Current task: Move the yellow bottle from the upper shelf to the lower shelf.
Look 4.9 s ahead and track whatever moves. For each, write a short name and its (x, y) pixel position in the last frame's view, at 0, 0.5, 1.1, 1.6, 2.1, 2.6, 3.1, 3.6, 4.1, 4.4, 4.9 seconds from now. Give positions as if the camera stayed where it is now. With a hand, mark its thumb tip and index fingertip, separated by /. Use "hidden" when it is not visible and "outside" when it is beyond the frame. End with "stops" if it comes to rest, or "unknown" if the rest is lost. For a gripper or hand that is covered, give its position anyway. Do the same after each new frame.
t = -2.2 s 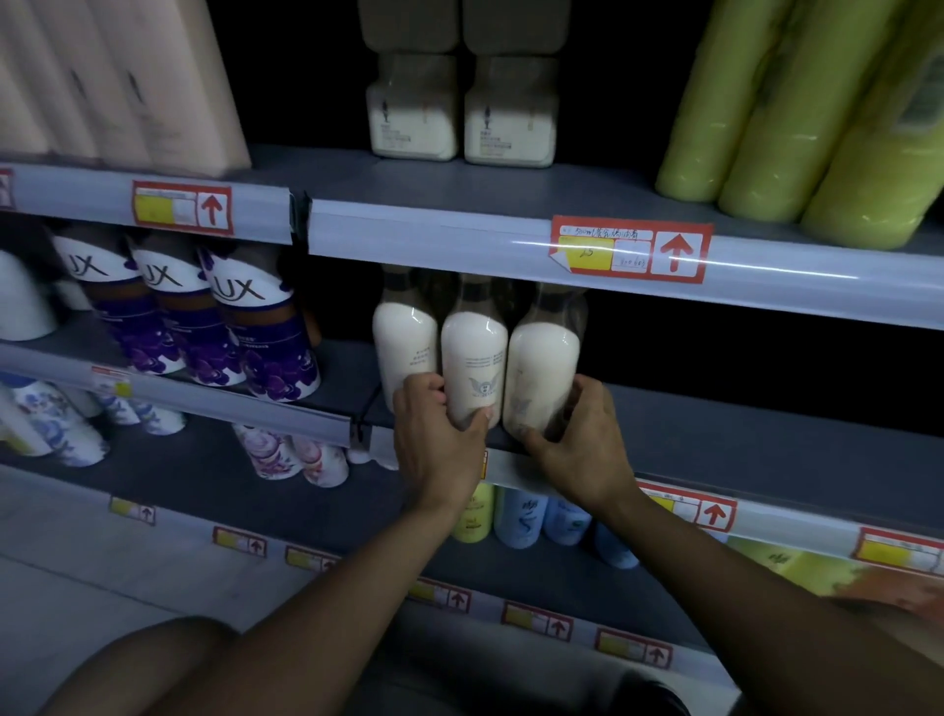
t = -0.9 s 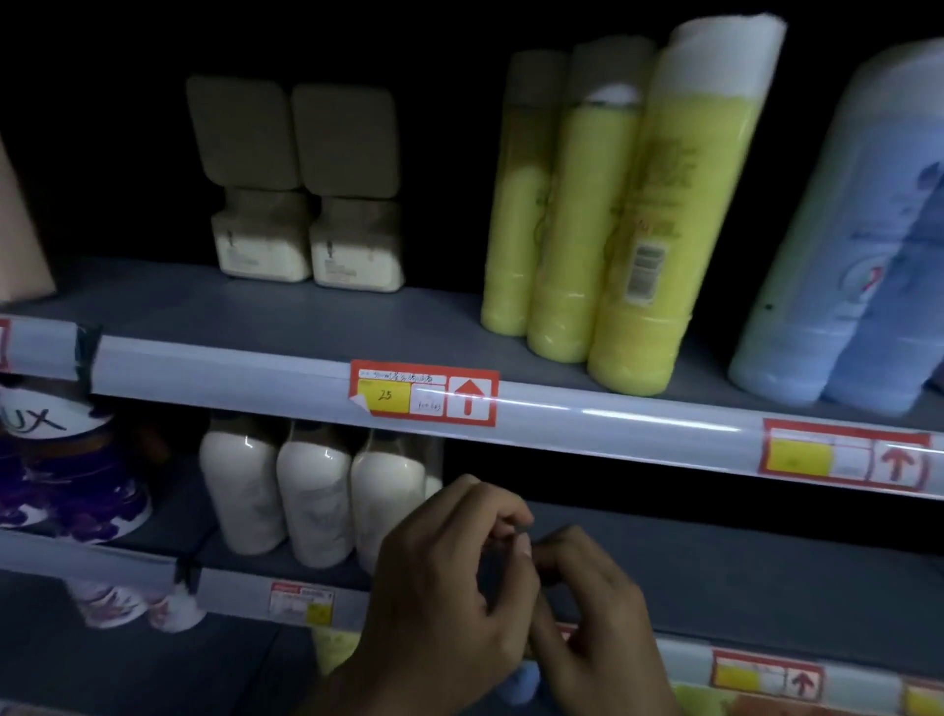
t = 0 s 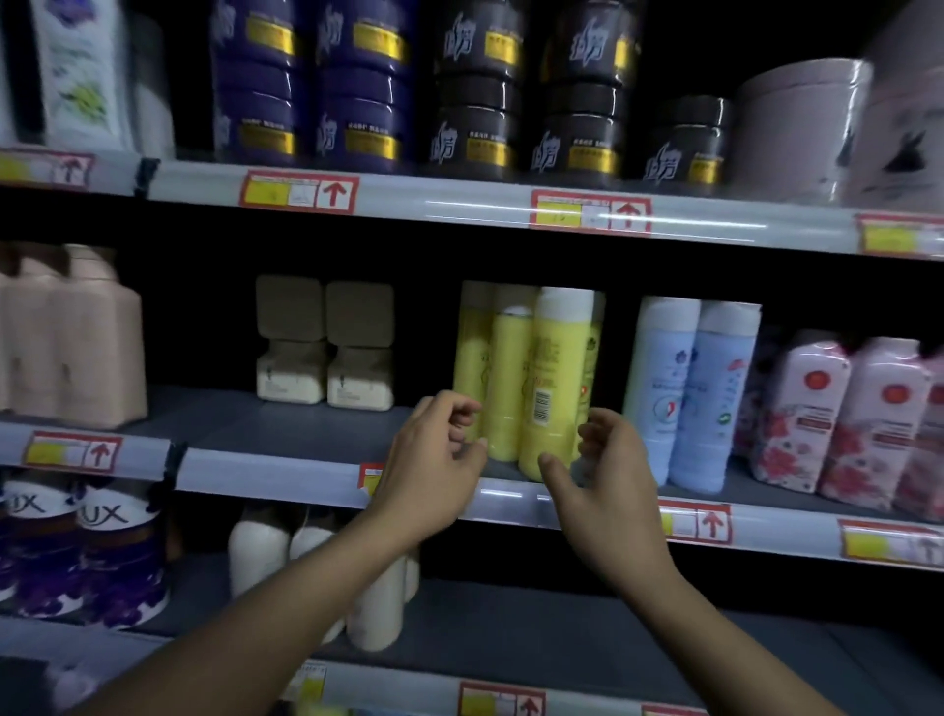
yellow bottle with white cap: (509, 375) (509, 366) (511, 363) (485, 352) (448, 485) (468, 665) (486, 600) (478, 552) stops
yellow bottle with white cap: (556, 384) (556, 378) (561, 374) (585, 383) (568, 501) (542, 657) (539, 595) (521, 559) (517, 559) (516, 556) (513, 552)
left hand: (481, 440)/(480, 412) (516, 389)/(483, 362) (521, 391)/(492, 356) (494, 392)/(453, 342) (466, 527)/(433, 466) (479, 701)/(460, 634) (491, 620)/(477, 567) (487, 569)/(464, 565) (492, 595)/(462, 571) (491, 587)/(461, 570) (485, 581)/(467, 567)
right hand: (541, 456)/(584, 410) (524, 424)/(578, 393) (526, 426)/(575, 395) (530, 436)/(576, 400) (519, 575)/(558, 526) outside/(541, 673) (522, 645)/(537, 606) (507, 589)/(524, 581) (497, 607)/(523, 579) (499, 600)/(522, 580) (499, 593)/(509, 591)

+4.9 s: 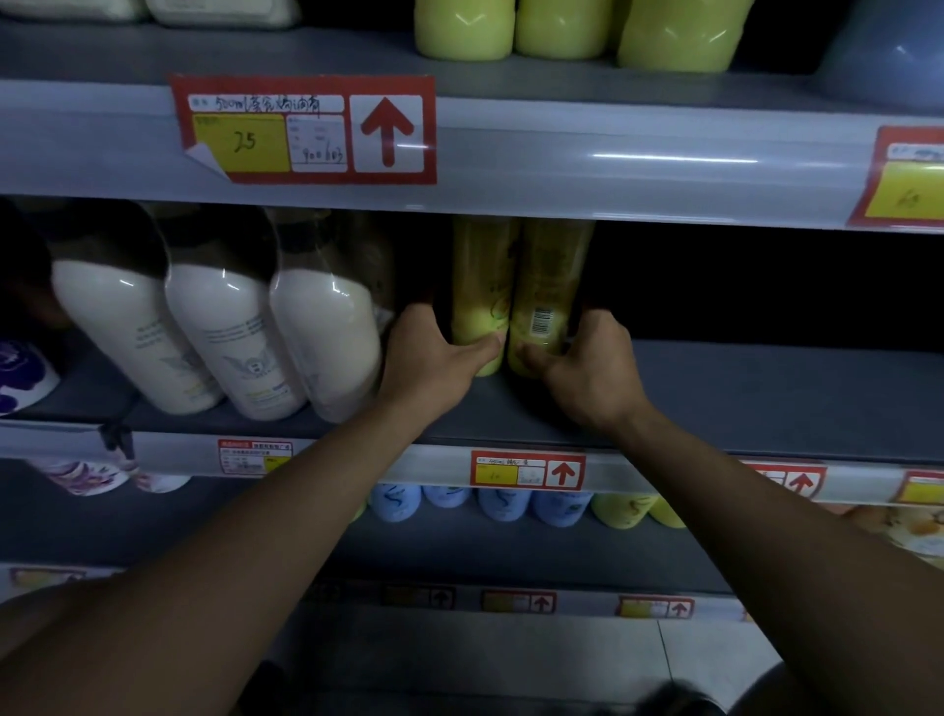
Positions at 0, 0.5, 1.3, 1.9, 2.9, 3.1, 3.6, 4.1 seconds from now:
left hand: (501, 334)/(473, 317) (496, 336)/(480, 315) (502, 326)/(489, 327) (501, 323)/(479, 322) (490, 340)/(444, 312) (465, 354)/(437, 308) (439, 213)/(466, 177) outside
right hand: (523, 348)/(537, 344) (522, 345)/(536, 341) (502, 335)/(519, 327) (518, 344)/(526, 333) (529, 358)/(567, 322) (554, 378)/(592, 316) (703, 302)/(715, 241) outside

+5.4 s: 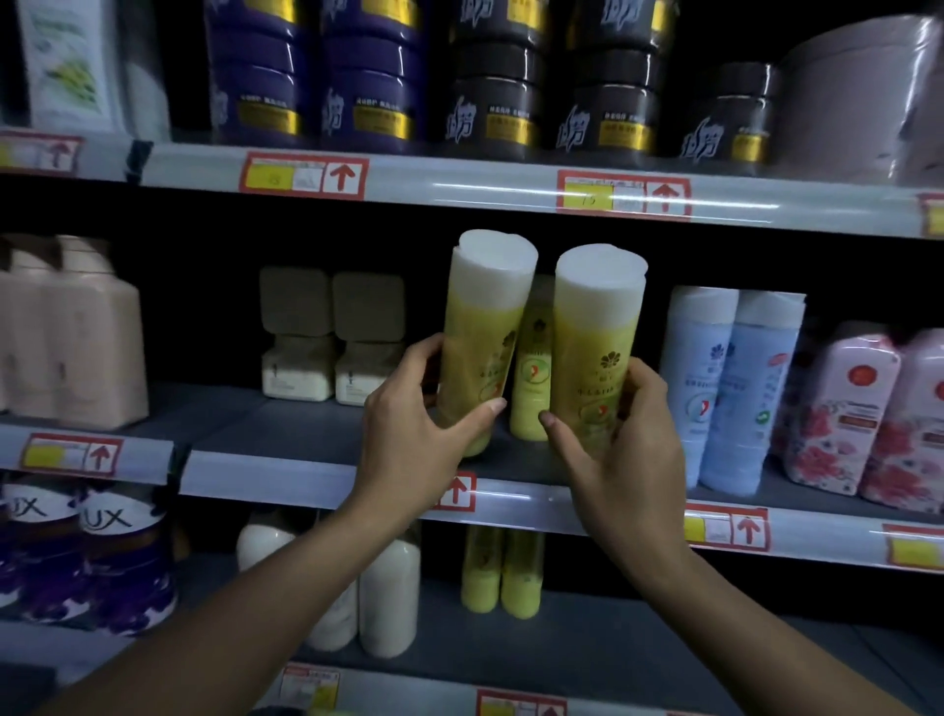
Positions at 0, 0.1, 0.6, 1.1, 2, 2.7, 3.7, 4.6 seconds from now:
yellow bottle with white cap: (481, 340) (475, 350) (438, 524) (474, 679) (480, 564) (481, 560) (484, 579) (484, 579)
yellow bottle with white cap: (593, 354) (604, 371) (649, 563) (610, 658) (579, 567) (569, 560) (568, 576) (568, 576)
left hand: (498, 398)/(454, 338) (497, 414)/(451, 347) (456, 596)/(435, 524) outside/(470, 667) (497, 595)/(466, 571) (504, 589)/(454, 564) (449, 642)/(437, 601) (500, 489)/(507, 465)
right hand: (548, 418)/(614, 361) (551, 438)/(621, 379) (577, 630)/(639, 570) (570, 714)/(622, 677) (549, 600)/(587, 588) (549, 592)/(570, 606) (579, 621)/(606, 584) (567, 461)/(586, 404)

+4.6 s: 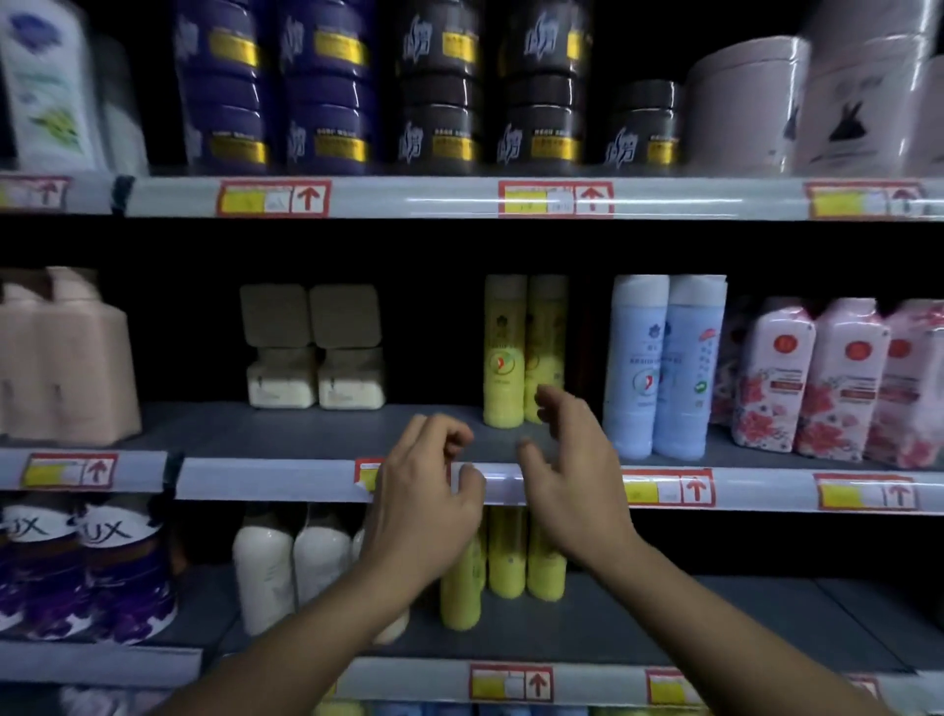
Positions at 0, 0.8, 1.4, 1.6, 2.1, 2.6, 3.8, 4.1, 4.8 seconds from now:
yellow bottle with white cap: (504, 350) (504, 345) (486, 352) (485, 345) (498, 410) (516, 585) (511, 556) (505, 556) (499, 548)
yellow bottle with white cap: (546, 344) (547, 342) (533, 349) (536, 341) (579, 420) (589, 614) (557, 559) (550, 558) (543, 552)
left hand: (467, 466)/(471, 444) (523, 388)/(487, 373) (511, 398)/(474, 371) (511, 397)/(467, 358) (529, 484)/(486, 430) (544, 657)/(506, 584) (535, 608)/(493, 578) (524, 607)/(486, 585) (517, 599)/(496, 607)
right hand: (524, 436)/(540, 386) (529, 387)/(557, 376) (510, 396)/(541, 372) (509, 397)/(542, 362) (547, 498)/(571, 439) (568, 691)/(572, 602) (549, 622)/(556, 570) (539, 618)/(560, 573) (531, 605)/(555, 567)

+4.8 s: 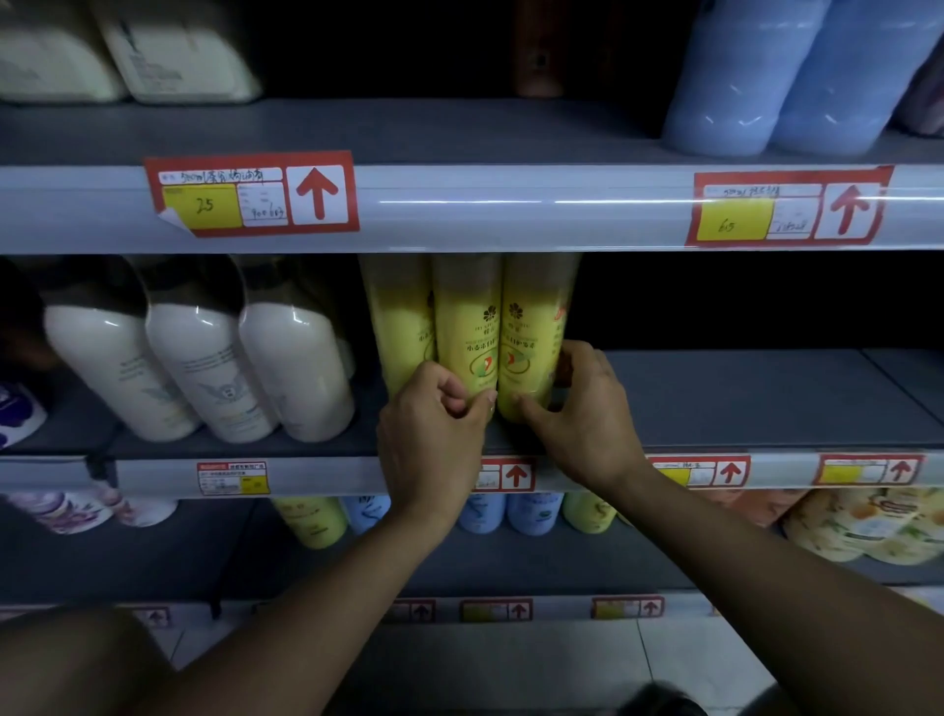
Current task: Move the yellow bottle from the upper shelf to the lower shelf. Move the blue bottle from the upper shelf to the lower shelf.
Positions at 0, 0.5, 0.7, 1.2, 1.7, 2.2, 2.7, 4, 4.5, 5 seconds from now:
blue bottle with white cap: (740, 71) (740, 71) (740, 71) (740, 71) (740, 71) (740, 71) outside (813, 369) (692, 418) (673, 321)
blue bottle with white cap: (853, 71) (853, 71) (853, 71) (853, 71) (853, 71) (853, 71) outside outside (853, 439) (744, 323)
left hand: (494, 390)/(464, 401) (474, 410)/(471, 392) (464, 422)/(465, 405) (501, 409)/(517, 410) (650, 362)/(685, 378) (858, 9)/outside outside outside/(888, 359) (719, 468)/(701, 430) (697, 350)/(641, 342)
right hand: (513, 395)/(548, 349) (523, 395)/(549, 354) (552, 421)/(565, 375) (594, 403)/(586, 358) (719, 406)/(703, 377) outside outside outside (829, 457)/(826, 423) (709, 329)/(710, 334)

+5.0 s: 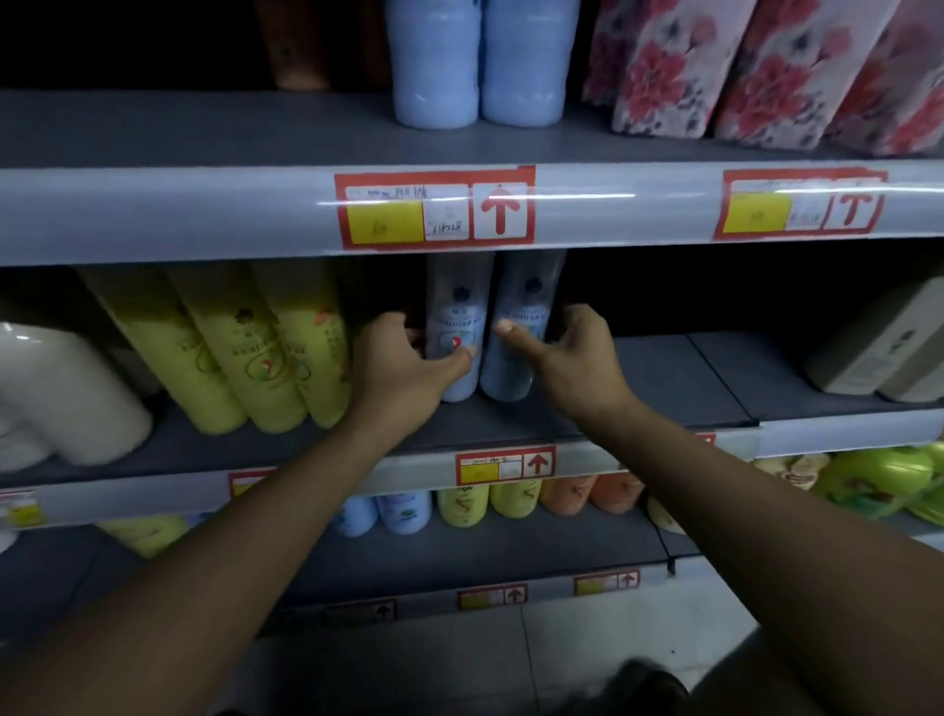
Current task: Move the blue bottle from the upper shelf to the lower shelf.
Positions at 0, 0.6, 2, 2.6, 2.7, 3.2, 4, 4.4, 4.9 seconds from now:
blue bottle with white cap: (456, 317) (451, 314) (435, 321) stops
blue bottle with white cap: (521, 317) (510, 311) (491, 318) stops
blue bottle with white cap: (435, 52) (435, 52) (435, 52) (435, 52) (435, 52) (435, 52) outside outside outside
blue bottle with white cap: (528, 52) (528, 52) (528, 52) (528, 52) (528, 52) (528, 52) outside outside outside
left hand: (479, 347)/(442, 339) (472, 355)/(429, 332) (445, 415)/(430, 360) (392, 291)/(403, 240) (381, 203)/(384, 120) (437, 35)/outside outside outside unknown
right hand: (499, 323)/(514, 327) (497, 367)/(528, 336) (514, 404)/(526, 350) (529, 288)/(525, 229) (554, 172)/(563, 65) (521, 8)/outside outside outside outside

